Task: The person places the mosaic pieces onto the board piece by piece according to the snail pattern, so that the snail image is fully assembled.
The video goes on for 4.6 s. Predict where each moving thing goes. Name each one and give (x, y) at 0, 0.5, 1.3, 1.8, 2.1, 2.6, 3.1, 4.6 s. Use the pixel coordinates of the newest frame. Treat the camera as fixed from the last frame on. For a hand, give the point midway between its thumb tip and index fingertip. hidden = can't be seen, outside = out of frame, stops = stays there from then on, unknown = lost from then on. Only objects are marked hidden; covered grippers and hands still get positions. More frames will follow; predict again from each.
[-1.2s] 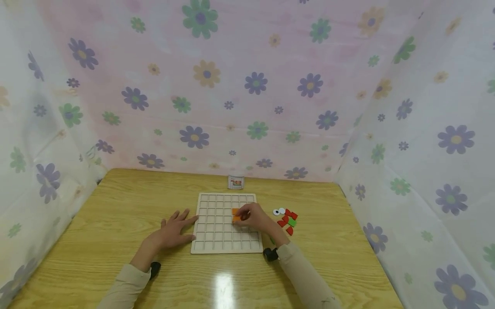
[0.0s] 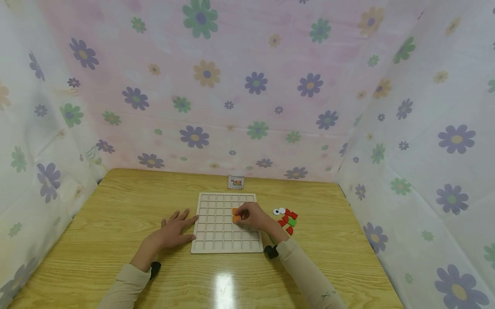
right hand: (240, 221) (239, 221) (238, 222) (238, 218) (242, 211) (264, 212) (280, 227) (291, 235)

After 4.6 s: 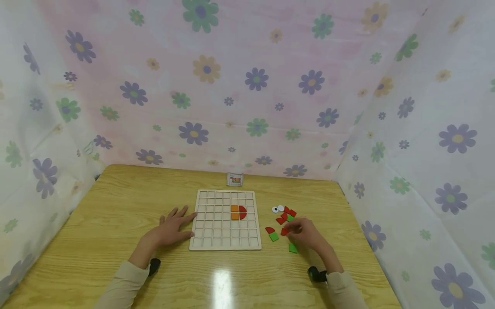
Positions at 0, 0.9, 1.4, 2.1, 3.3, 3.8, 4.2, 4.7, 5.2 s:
red quarter-circle tile: (284, 232) (282, 232) (281, 231) (281, 229) (253, 222) (242, 215) (231, 207) (228, 207) (227, 209)
right hand: (290, 233) (285, 234) (286, 235) (285, 232) (255, 226) (243, 219) (232, 211) stops

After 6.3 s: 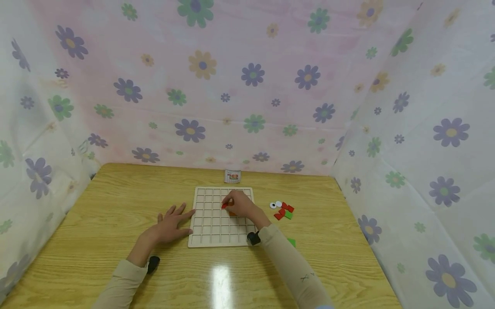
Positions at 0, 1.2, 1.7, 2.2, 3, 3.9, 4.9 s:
red quarter-circle tile: hidden hidden (266, 225) (266, 228) (265, 224) (266, 221) (256, 221)
right hand: (226, 208) (258, 217) (272, 226) (271, 227) (267, 227) (271, 224) (261, 223)

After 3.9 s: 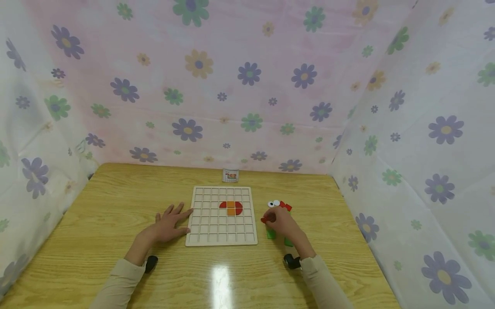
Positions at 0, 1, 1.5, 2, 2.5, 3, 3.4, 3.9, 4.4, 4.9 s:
red quarter-circle tile: (264, 220) (254, 220) (242, 219) (229, 212) (223, 210) stops
right hand: (269, 222) (259, 222) (247, 220) (233, 212) (226, 210) (227, 210) (228, 211) (227, 209) (239, 199) (266, 207)

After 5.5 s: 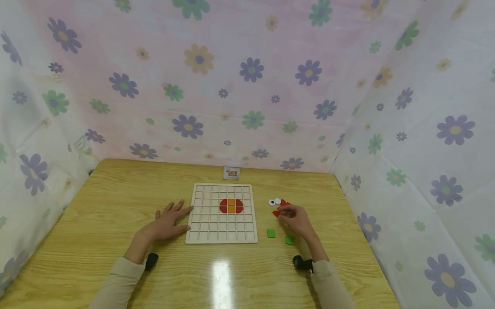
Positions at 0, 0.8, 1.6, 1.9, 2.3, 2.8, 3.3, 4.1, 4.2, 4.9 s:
green square tile: (290, 240) (290, 240) (290, 238) (281, 224) (260, 219) (245, 221) (236, 218) (232, 217) stops
right hand: (284, 215) (292, 229) (293, 240) (284, 227) (263, 221) (247, 224) (238, 221) stops

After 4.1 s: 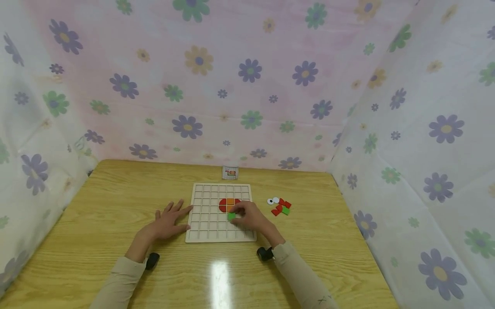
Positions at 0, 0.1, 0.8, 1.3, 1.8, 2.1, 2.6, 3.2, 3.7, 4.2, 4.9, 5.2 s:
red square tile: (288, 205) (288, 205) (288, 205) (288, 205) (288, 205) (288, 204) (289, 204) (292, 207) (293, 206) (289, 206) (272, 213) (263, 215)
right hand: (234, 220) (234, 219) (234, 219) (258, 210) (294, 203) (292, 204) (295, 206) (296, 209) (297, 208) (295, 205) (278, 213) (270, 216)

